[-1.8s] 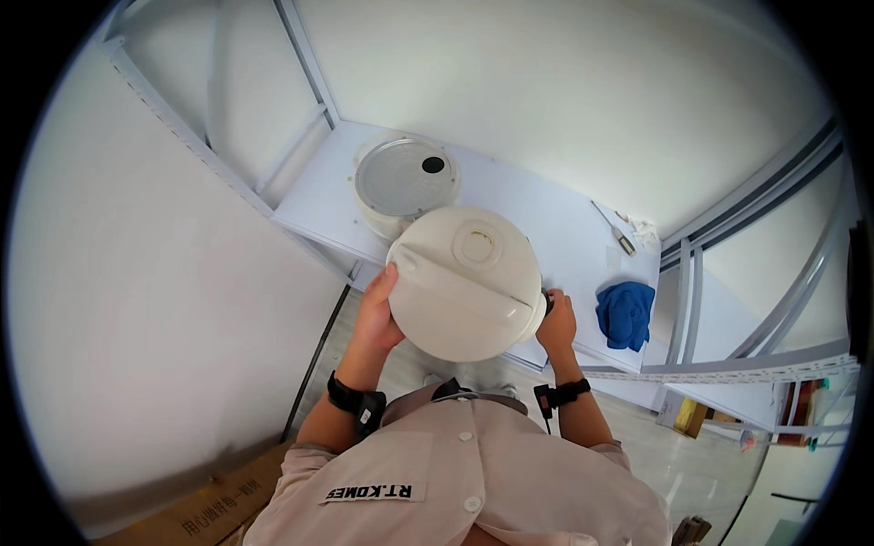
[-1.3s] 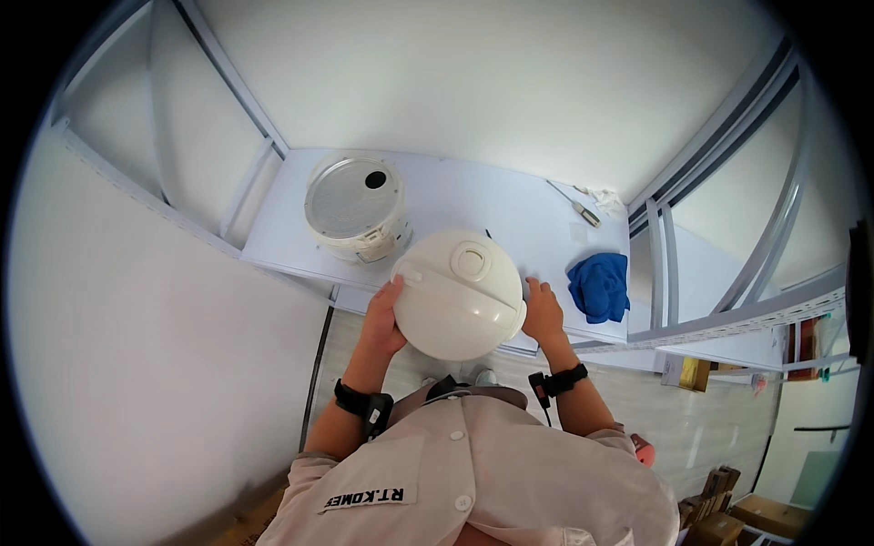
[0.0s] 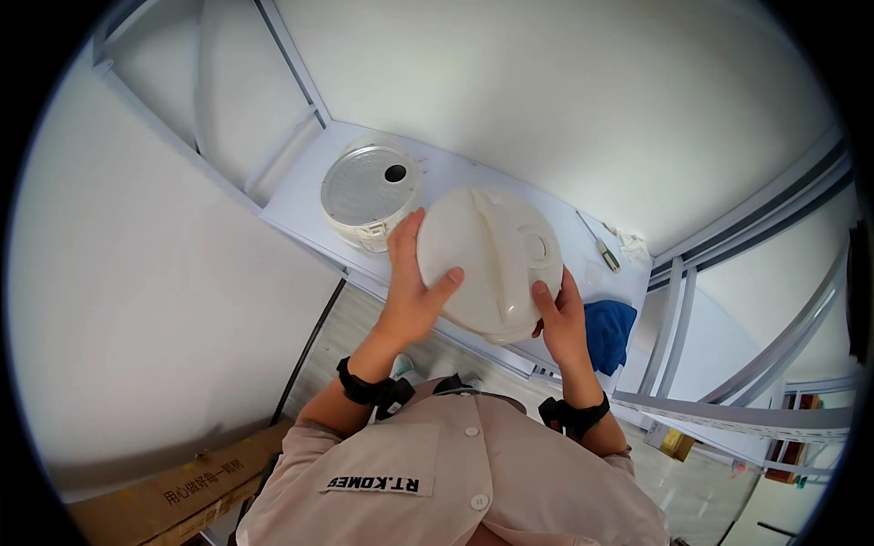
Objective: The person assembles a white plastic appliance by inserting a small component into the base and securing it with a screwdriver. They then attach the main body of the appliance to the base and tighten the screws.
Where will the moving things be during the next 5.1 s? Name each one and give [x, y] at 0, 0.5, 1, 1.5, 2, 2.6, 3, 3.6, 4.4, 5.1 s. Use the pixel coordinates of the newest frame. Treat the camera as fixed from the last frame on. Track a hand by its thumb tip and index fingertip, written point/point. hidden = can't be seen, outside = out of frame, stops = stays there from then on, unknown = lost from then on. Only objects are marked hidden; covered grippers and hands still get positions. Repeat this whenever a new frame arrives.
white round cooker lid with handle: [489, 263] [391, 197] [384, 190] [386, 190] [390, 189] [390, 195] [388, 196] [392, 207] stops
white cooker body with metal plate: [370, 194] [372, 200] [374, 206] [376, 211] [381, 208] [381, 214] [378, 214] [384, 224] [381, 221] hidden
left hand: [454, 267]/[419, 213] [348, 197]/[337, 167] [348, 191]/[341, 165] [353, 192]/[343, 167] [358, 161]/[369, 149] [357, 176]/[365, 160] [352, 184]/[359, 163] [355, 177]/[366, 168] [354, 180]/[360, 174] [355, 177]/[362, 176]
right hand: [533, 284]/[549, 260] [420, 232]/[453, 190] [406, 213]/[437, 185] [412, 199]/[457, 181] [411, 196]/[456, 182] [418, 197]/[455, 182] [418, 198]/[443, 172] [425, 203]/[450, 179] [414, 233]/[435, 214] [420, 236]/[433, 214]

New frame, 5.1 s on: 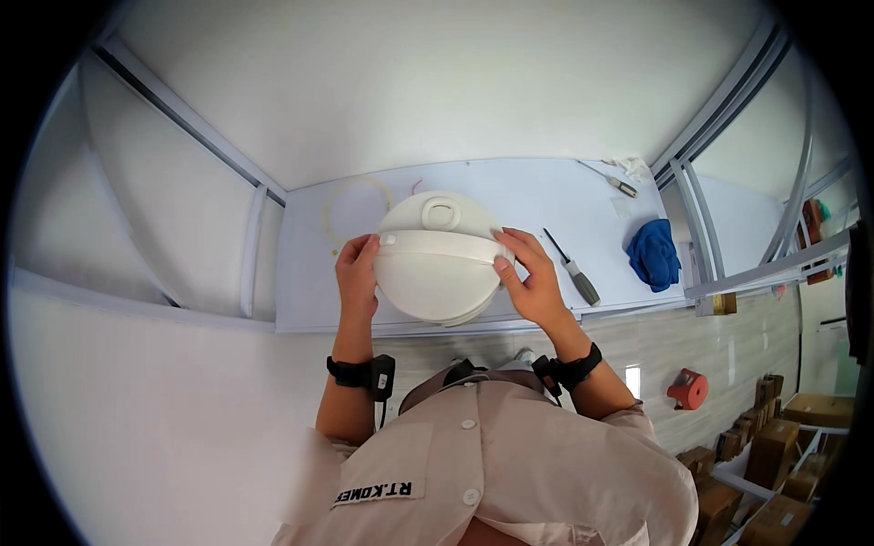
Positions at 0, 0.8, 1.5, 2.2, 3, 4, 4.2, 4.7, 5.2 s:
white round cooker lid with handle: [438, 255] [439, 256] [443, 252] [449, 257] [459, 249] [476, 249] [474, 250] [476, 250] [469, 251]
left hand: [372, 238]/[374, 234] [375, 236]/[380, 224] [374, 237]/[381, 227] [393, 251]/[389, 223] [426, 261]/[394, 223] [410, 229]/[415, 221] [409, 232]/[415, 223] [404, 232]/[411, 225] [429, 306]/[413, 280]
right hand: [497, 262]/[496, 235] [475, 268]/[484, 226] [477, 265]/[486, 224] [486, 267]/[505, 222] [494, 252]/[511, 211] [491, 288]/[540, 229] [491, 289]/[538, 232] [540, 266]/[565, 235] [559, 285]/[573, 260]

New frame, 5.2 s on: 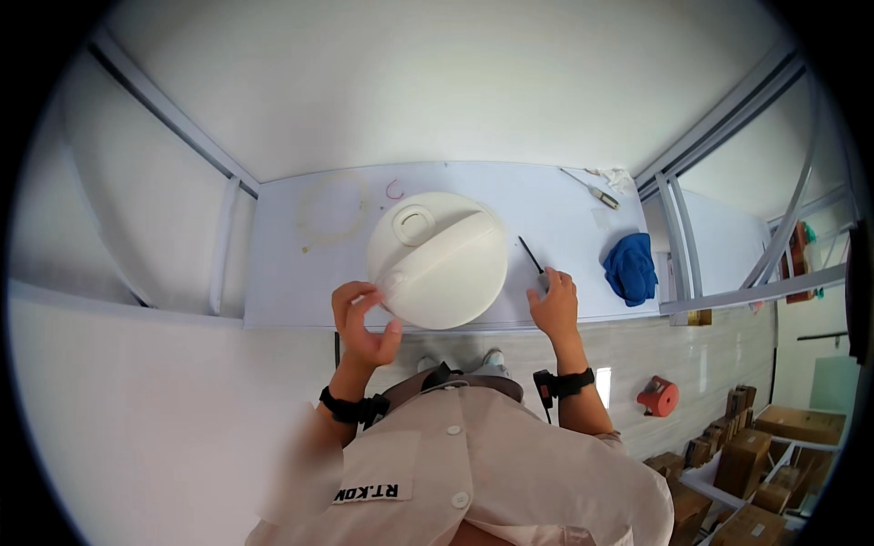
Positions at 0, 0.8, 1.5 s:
large gray-handled screwdriver: [542, 276] [549, 276] [563, 230]
left hand: [394, 315]/[378, 288] [542, 302]/[546, 300] [403, 277]/[384, 262]
right hand: [531, 293]/[548, 268] [534, 307]/[544, 278] [526, 260]/[527, 250]

